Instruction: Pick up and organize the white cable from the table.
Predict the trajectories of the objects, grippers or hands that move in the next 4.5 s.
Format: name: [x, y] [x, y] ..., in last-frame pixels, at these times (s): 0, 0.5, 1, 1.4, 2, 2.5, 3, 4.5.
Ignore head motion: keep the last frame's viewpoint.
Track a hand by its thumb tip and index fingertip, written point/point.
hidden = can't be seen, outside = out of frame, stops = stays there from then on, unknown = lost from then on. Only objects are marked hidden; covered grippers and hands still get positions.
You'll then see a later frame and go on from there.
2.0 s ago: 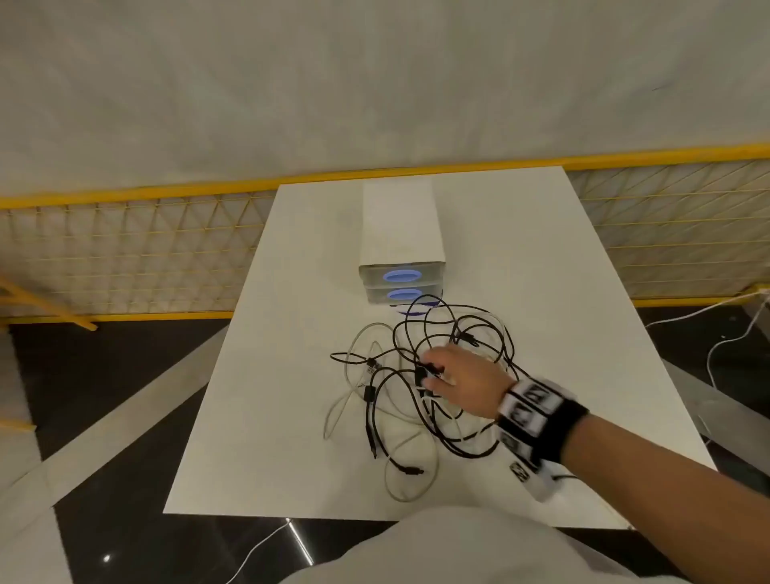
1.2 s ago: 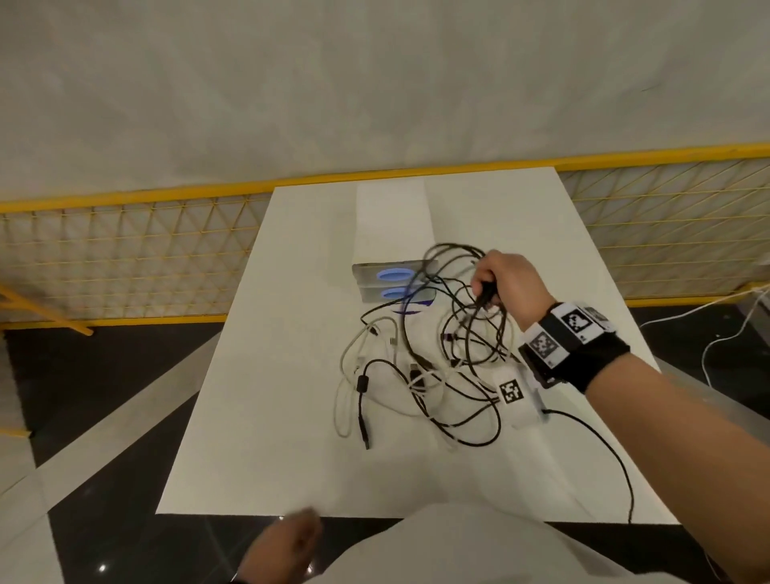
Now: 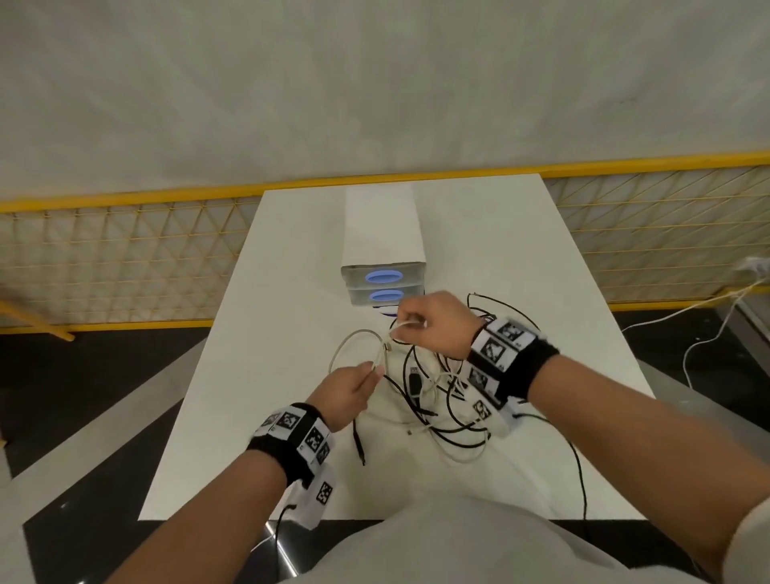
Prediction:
white cable: [385, 347] [365, 231] [384, 165] [475, 78] [396, 199] [421, 237] [394, 277] [394, 273]
left hand: [382, 367]/[366, 390] [404, 277]/[407, 291] [409, 241]/[403, 227] [440, 314]/[439, 338] [410, 213]/[416, 216] [416, 266]/[435, 270] [432, 274]/[429, 309] [363, 242]/[372, 252]
right hand: [390, 331]/[404, 333] [341, 206]/[356, 204] [419, 266]/[429, 304] [494, 18]/[470, 80] [423, 329]/[438, 343] [460, 169]/[462, 214] [446, 253]/[443, 279] [549, 341]/[550, 330]

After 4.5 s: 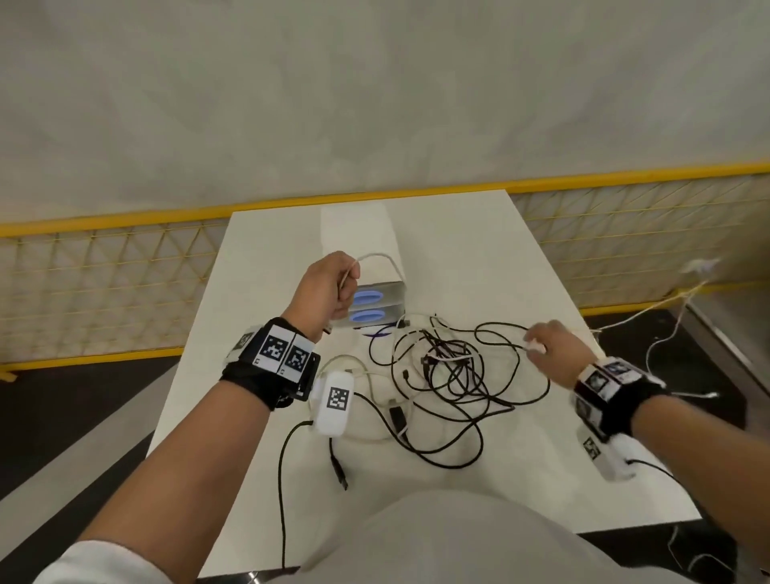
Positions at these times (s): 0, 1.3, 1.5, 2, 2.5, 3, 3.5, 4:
white cable: [385, 301] [387, 287] [361, 317] [399, 293] [416, 272] [416, 235] [447, 242] [449, 233]
left hand: [344, 266]/[354, 275] [339, 293]/[353, 297] [352, 295]/[364, 300] [361, 275]/[349, 299] [391, 287]/[418, 308] [365, 296]/[371, 284] [427, 279]/[416, 313] [436, 289]/[435, 302]
right hand: [530, 354]/[530, 342] [422, 309]/[417, 302] [395, 311]/[390, 304] [402, 306]/[411, 301] [446, 199]/[445, 238] [456, 283]/[449, 327] [499, 197]/[490, 215] [431, 283]/[431, 311]

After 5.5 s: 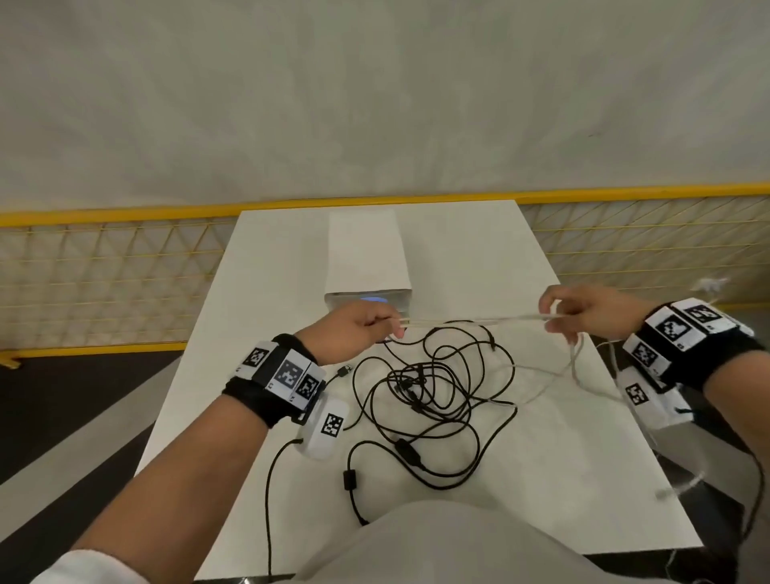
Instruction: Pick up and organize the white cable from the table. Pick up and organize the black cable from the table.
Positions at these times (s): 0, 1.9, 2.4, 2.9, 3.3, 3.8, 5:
white cable: [493, 319] [565, 294] [560, 346] [417, 346] [497, 344] [435, 330] [545, 363]
left hand: [394, 317]/[400, 335] [362, 308]/[370, 323] [375, 313]/[381, 330] [393, 335]/[400, 351] [336, 324]/[342, 342] [360, 316]/[368, 333] [404, 337]/[401, 356]
right hand: [546, 331]/[546, 322] [761, 247]/[752, 234] [622, 376]/[631, 331] [405, 356]/[414, 361] [634, 351]/[646, 354] [506, 375]/[507, 389] [404, 345]/[417, 359]

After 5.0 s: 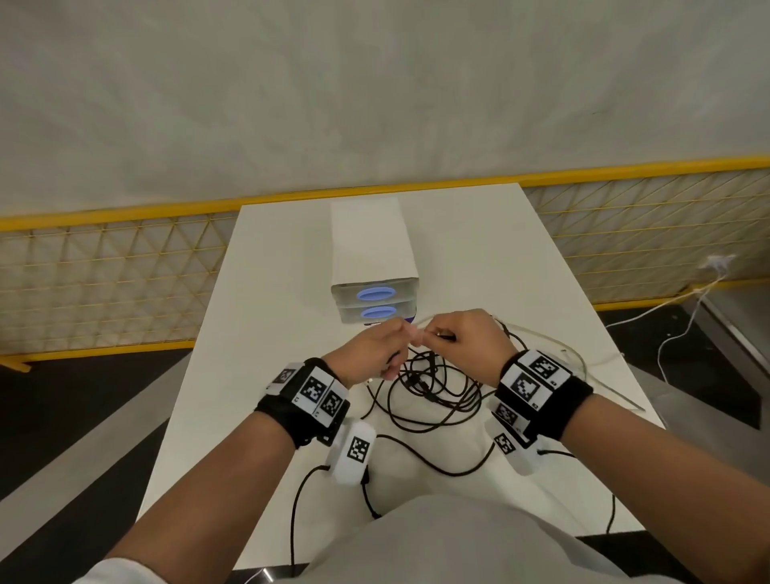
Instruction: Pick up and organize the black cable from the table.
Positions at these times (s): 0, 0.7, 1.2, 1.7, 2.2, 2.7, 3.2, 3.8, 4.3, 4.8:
white cable: [559, 347] [597, 403] [565, 371] [565, 359] [493, 315] [492, 316] [546, 348] [592, 423] [545, 354] [552, 334]
black cable bundle: [433, 385] [531, 374] [455, 332] [443, 374] [452, 373] [448, 369] [456, 343] [454, 378] [447, 379] [446, 389]
left hand: [415, 325]/[412, 345] [354, 288]/[356, 302] [361, 292]/[365, 305] [358, 287]/[361, 302] [364, 289]/[370, 300] [365, 292]/[366, 308] [356, 294]/[360, 305] [420, 282]/[425, 304] [388, 291]/[385, 314] [375, 240]/[374, 263]
right hand: [415, 334]/[429, 347] [613, 288]/[636, 347] [624, 2]/[641, 98] [645, 168]/[629, 218] [539, 339]/[537, 315] [481, 389]/[480, 354] [528, 233]/[530, 259] [447, 265]/[462, 293] [583, 189]/[601, 211] [691, 235]/[714, 215]

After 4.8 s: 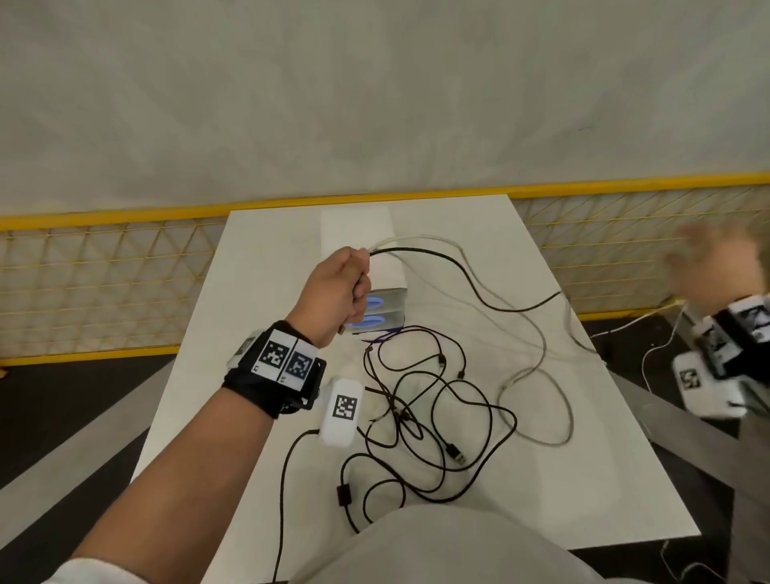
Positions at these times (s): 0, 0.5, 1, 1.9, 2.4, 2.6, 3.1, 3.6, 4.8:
white cable: [535, 349] [521, 353] [431, 281] [520, 356] [457, 315] [514, 363] [429, 293] [451, 281] [479, 229]
black cable bundle: [431, 403] [413, 406] [411, 400] [415, 396] [421, 390] [426, 378] [411, 396] [406, 402] [436, 342]
left hand: [361, 252]/[360, 275] [354, 277]/[354, 295] [348, 292]/[357, 309] [365, 279]/[345, 305] [356, 290]/[337, 315] [359, 297]/[356, 310] [365, 282]/[380, 332] [402, 288]/[384, 314] [335, 247]/[322, 279]
right hand: [670, 252]/[692, 233] [416, 433]/[418, 420] [409, 329]/[406, 335] [444, 446]/[457, 433] [485, 363]/[479, 372] [550, 277]/[537, 277] [375, 328]/[377, 331] [391, 322]/[425, 345] [494, 275]/[502, 275]

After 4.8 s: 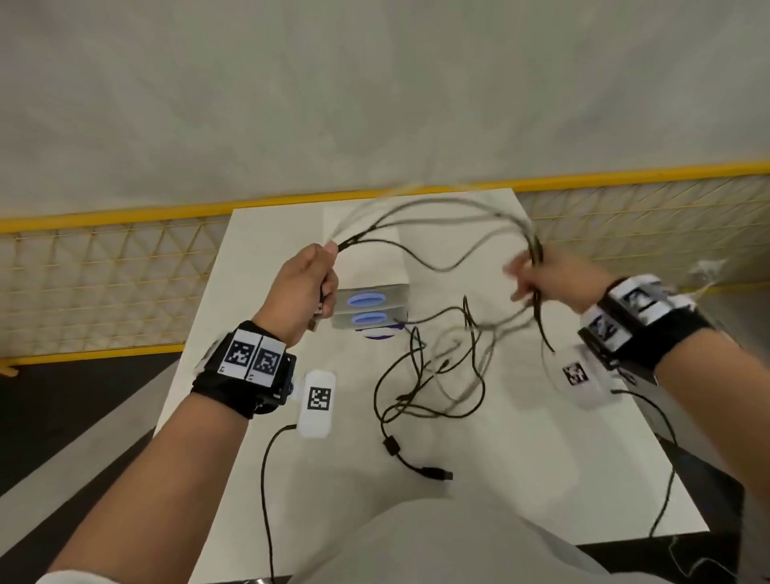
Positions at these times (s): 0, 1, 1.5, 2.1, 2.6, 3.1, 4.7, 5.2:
white cable: [481, 223] [477, 433] [470, 282] [540, 225] [539, 140] [447, 280] [448, 294] [465, 319]
black cable bundle: [439, 337] [450, 403] [462, 355] [495, 294] [487, 268] [443, 357] [453, 336] [496, 314]
left hand: [336, 243]/[324, 275] [399, 291]/[427, 304] [347, 248]/[319, 278] [368, 239]/[337, 270] [342, 221]/[317, 257] [349, 266]/[328, 298] [333, 275]/[312, 308] [307, 261]/[292, 293]
right hand: [497, 269]/[506, 269] [385, 322]/[398, 331] [499, 318]/[525, 325] [632, 227]/[642, 234] [596, 165]/[601, 201] [451, 377]/[447, 370] [498, 339]/[516, 346] [654, 283]/[658, 291]

